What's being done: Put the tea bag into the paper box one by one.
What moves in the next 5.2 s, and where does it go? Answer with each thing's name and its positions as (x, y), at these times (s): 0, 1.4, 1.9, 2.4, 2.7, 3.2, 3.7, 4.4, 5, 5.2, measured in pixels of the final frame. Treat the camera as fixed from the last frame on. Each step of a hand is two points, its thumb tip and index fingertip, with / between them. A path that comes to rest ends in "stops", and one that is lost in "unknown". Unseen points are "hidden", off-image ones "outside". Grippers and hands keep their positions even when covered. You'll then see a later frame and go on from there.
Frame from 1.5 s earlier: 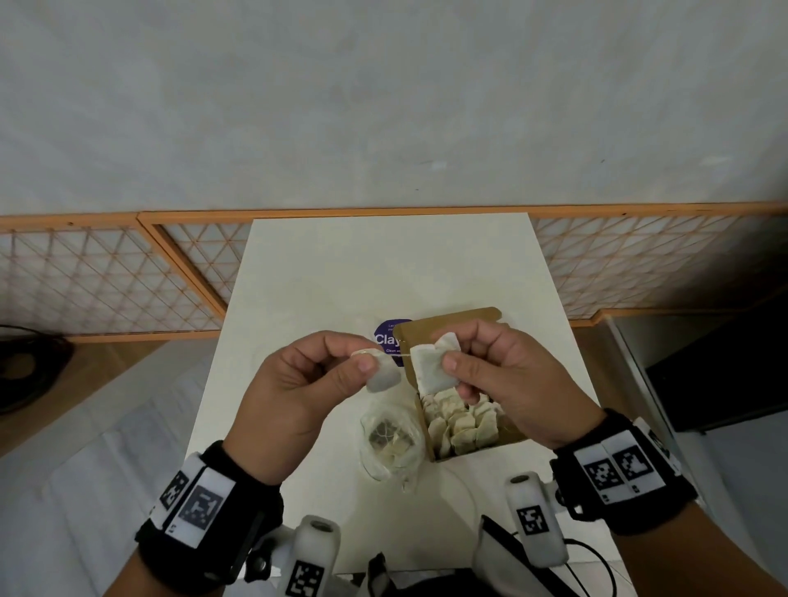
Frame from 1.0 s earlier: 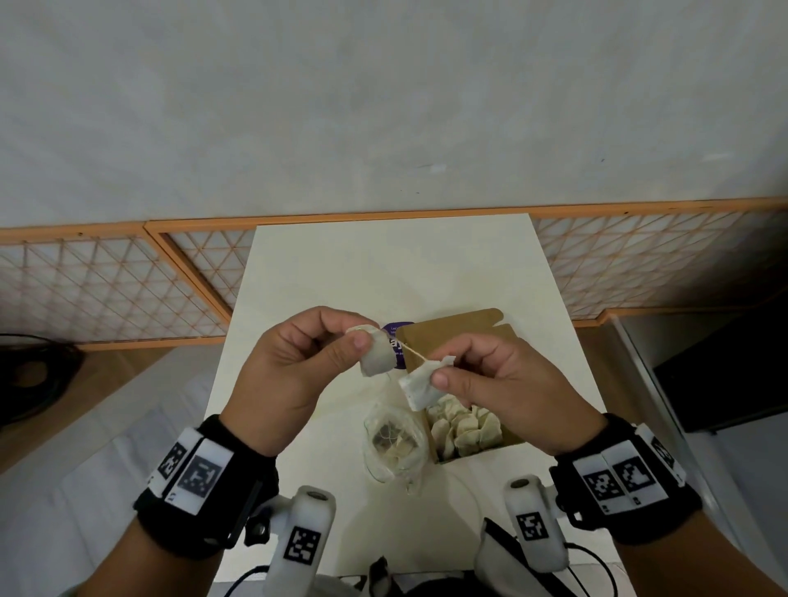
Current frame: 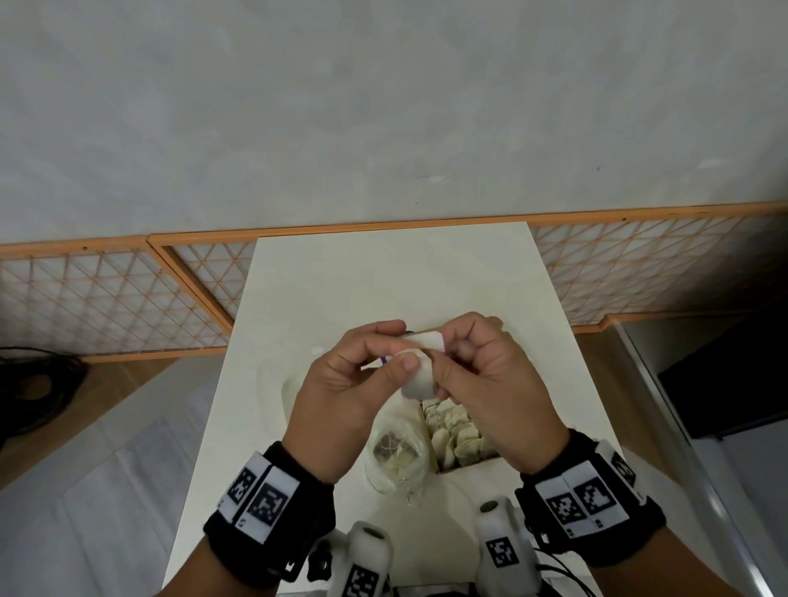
white tea bag: (416, 374) (510, 425) hidden hidden hidden hidden hidden hidden hidden hidden
white tea bag: (425, 346) (511, 419) hidden hidden hidden hidden hidden hidden hidden hidden
white tea bag: hidden hidden hidden hidden (405, 407) (403, 411) (411, 401) (420, 407) (415, 408) (423, 396)
left hand: (409, 363)/(411, 359) (390, 460)/(401, 452) (397, 451)/(399, 456) (390, 427)/(397, 427) (378, 424)/(398, 400) (393, 401)/(395, 392) (375, 391)/(374, 400) (381, 385)/(392, 392) (383, 390)/(387, 391) (358, 402)/(355, 388)
right hand: (427, 355)/(436, 354) (517, 421)/(517, 424) (512, 403)/(520, 396) (458, 409)/(442, 392) (418, 420)/(403, 393) (413, 398)/(420, 428) (421, 389)/(431, 420) (431, 395)/(447, 424) (426, 395)/(434, 427) (436, 382)/(429, 407)

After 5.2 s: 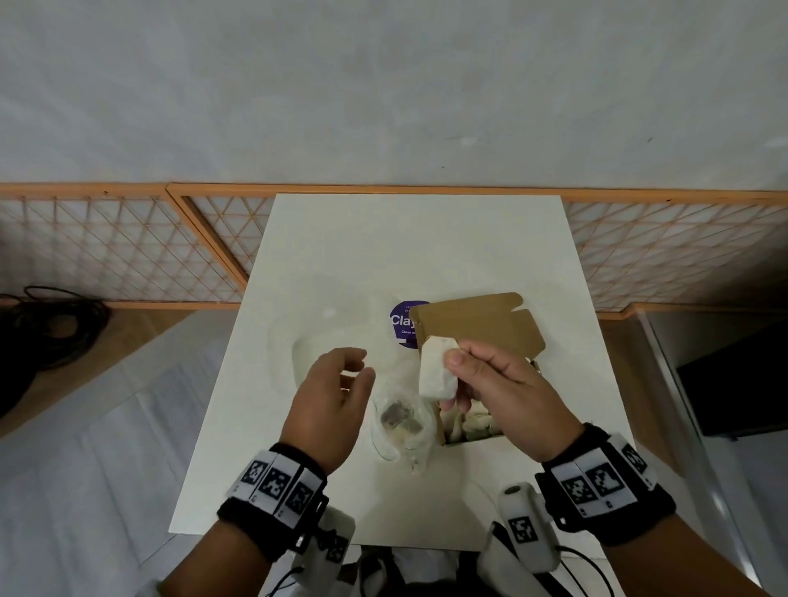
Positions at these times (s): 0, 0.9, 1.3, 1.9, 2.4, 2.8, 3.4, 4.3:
white tea bag: (437, 368) (403, 374) (366, 374) (340, 396) (373, 410) (450, 414) (490, 400) (432, 362)
white tea bag: hidden hidden hidden hidden hidden (438, 379) (494, 359) (440, 354)
left hand: (368, 368)/(366, 354) (399, 353)/(409, 349) (361, 363)/(364, 372) (335, 386)/(338, 394) (365, 398)/(363, 410) (446, 415)/(443, 415) (483, 389)/(485, 397) (423, 349)/(426, 345)
right hand: (453, 355)/(441, 380) (417, 357)/(403, 372) (405, 401)/(402, 408) (401, 406)/(405, 417) (422, 365)/(423, 376) (454, 321)/(446, 331) (523, 272)/(520, 243) (446, 341)/(447, 368)

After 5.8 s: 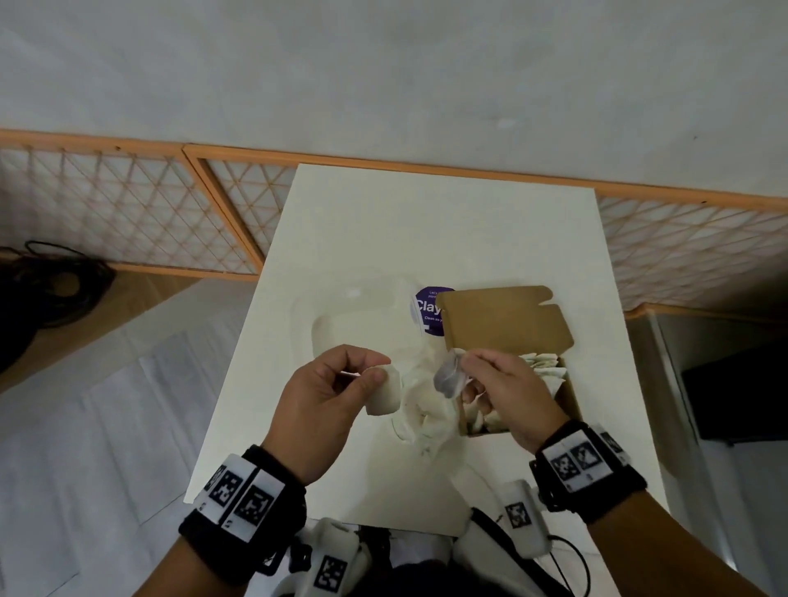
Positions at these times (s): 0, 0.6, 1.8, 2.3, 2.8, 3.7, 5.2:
white tea bag: (384, 390) (469, 381) (497, 380) (526, 393) (561, 409) (513, 395) (593, 349)
grayish tea bag: (449, 375) (489, 360) (563, 352) hidden hidden (510, 332) (603, 340)
left hand: (378, 371)/(385, 371) (470, 361)/(476, 361) (491, 372)/(500, 367) (563, 380)/(580, 380) (567, 378)/(577, 380) (517, 376)/(532, 376) (461, 376)/(459, 379)
right hand: (463, 357)/(451, 371) (499, 349)/(502, 350) (567, 283)/(555, 302) (637, 283)/(615, 299) (661, 278)/(633, 291) (527, 333)/(516, 346) (603, 345)/(599, 340)

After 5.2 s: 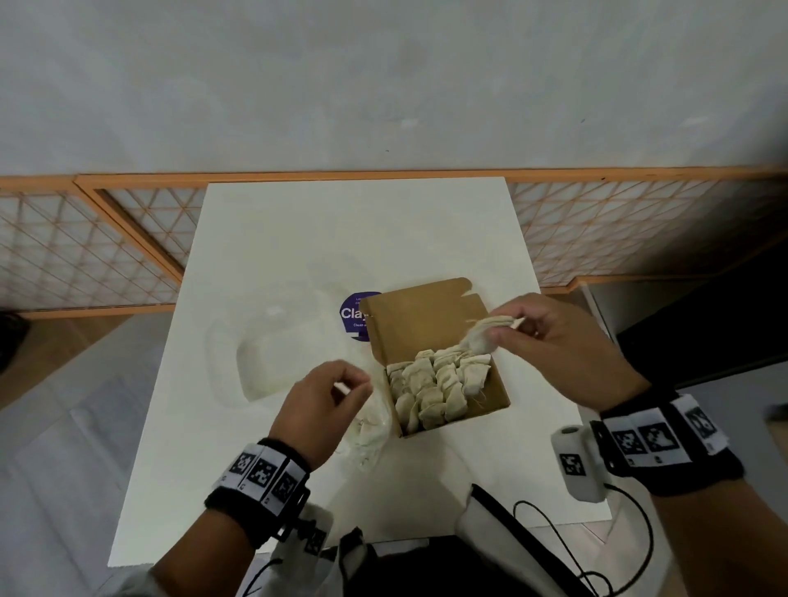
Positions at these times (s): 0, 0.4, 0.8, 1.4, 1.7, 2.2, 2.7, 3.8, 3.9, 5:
white tea bag: (480, 338) (471, 392) hidden hidden hidden hidden hidden hidden hidden hidden
grayish tea bag: (488, 329) (474, 386) hidden hidden hidden hidden hidden hidden hidden hidden
white tea bag: hidden hidden hidden hidden hidden hidden hidden (389, 381) (387, 380) (358, 378)
clear plastic bag: (367, 427) (367, 427) (367, 427) (368, 397) (378, 375) (384, 375) (361, 404) hidden hidden hidden
left hand: (370, 383)/(368, 386) (341, 423)/(324, 427) (348, 424)/(321, 423) (339, 416)/(333, 407) (346, 405)/(351, 392) (359, 403)/(364, 386) (322, 395)/(326, 389) (379, 384)/(384, 385) (376, 382)/(382, 390) (342, 358)/(341, 376)
right hand: (489, 333)/(483, 329) (475, 386)/(477, 388) (466, 372)/(472, 375) (393, 413)/(375, 410) (368, 410)/(369, 394) (378, 396)/(374, 387) (377, 389)/(370, 374) (410, 372)/(385, 374) (412, 379)/(384, 375) (393, 388)/(385, 402)

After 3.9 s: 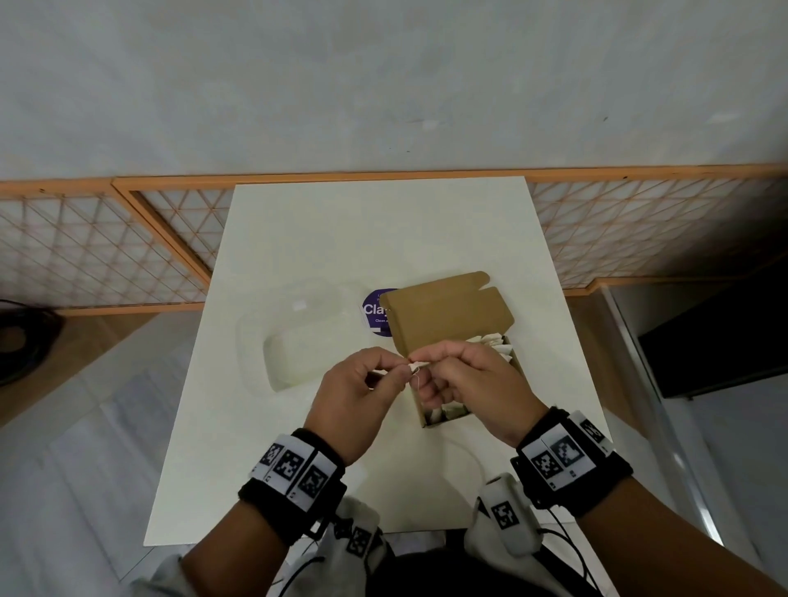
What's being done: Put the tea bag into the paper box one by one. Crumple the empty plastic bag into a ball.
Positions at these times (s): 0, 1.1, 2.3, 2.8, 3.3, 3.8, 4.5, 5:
white tea bag: (415, 368) (387, 364) (420, 390) (495, 383) (487, 389) hidden hidden hidden
clear plastic bag: hidden hidden (331, 399) (331, 399) (331, 399) (331, 399) (365, 377) (394, 369)
left hand: (404, 369)/(410, 376) (372, 345)/(372, 362) (410, 366)/(416, 386) (373, 412)/(372, 420) (356, 423)/(354, 428) (356, 421)/(354, 420) (364, 441)/(372, 430) (406, 414)/(346, 303)
right hand: (439, 368)/(412, 363) (421, 374)/(414, 387) (433, 372)/(436, 394) (508, 376)/(503, 380) (498, 383)/(503, 393) (479, 384)/(487, 394) (409, 391)/(418, 342) (430, 342)/(428, 368)

